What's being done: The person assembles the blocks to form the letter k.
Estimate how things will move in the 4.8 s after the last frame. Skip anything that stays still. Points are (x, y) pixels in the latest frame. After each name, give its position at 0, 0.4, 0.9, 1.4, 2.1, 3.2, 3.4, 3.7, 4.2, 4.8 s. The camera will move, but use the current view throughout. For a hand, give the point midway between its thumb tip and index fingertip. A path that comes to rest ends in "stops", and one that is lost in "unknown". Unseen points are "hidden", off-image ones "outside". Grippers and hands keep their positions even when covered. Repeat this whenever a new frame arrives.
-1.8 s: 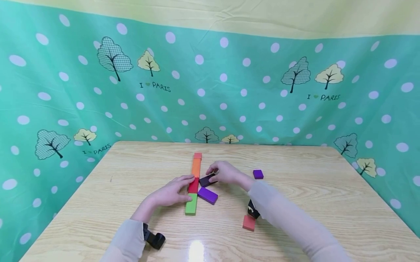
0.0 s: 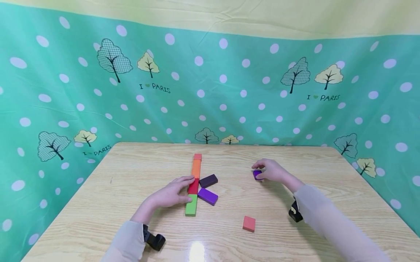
small purple square block: (257, 175) (256, 174) (252, 174) (245, 175) (237, 176) (223, 176) (222, 176) stops
right hand: (253, 173) (252, 175) (247, 175) (241, 175) (232, 176) (219, 177) stops

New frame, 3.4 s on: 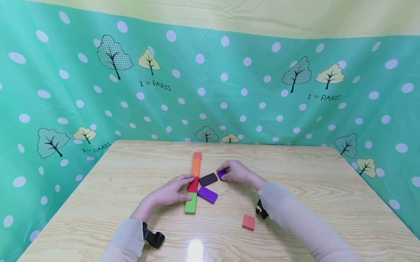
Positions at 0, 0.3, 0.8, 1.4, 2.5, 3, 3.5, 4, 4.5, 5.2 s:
small salmon pink square block: (249, 222) (249, 222) (249, 222) (249, 222) (249, 222) (249, 222) (249, 222) (249, 222) (243, 217) (230, 211)
right hand: (217, 176) (215, 176) (214, 176) (215, 175) (238, 194) (243, 211) (246, 223) (245, 223) (241, 219) (229, 213)

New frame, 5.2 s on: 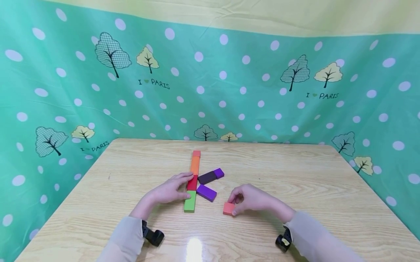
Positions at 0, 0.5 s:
small salmon pink square block: (229, 209) (223, 202)

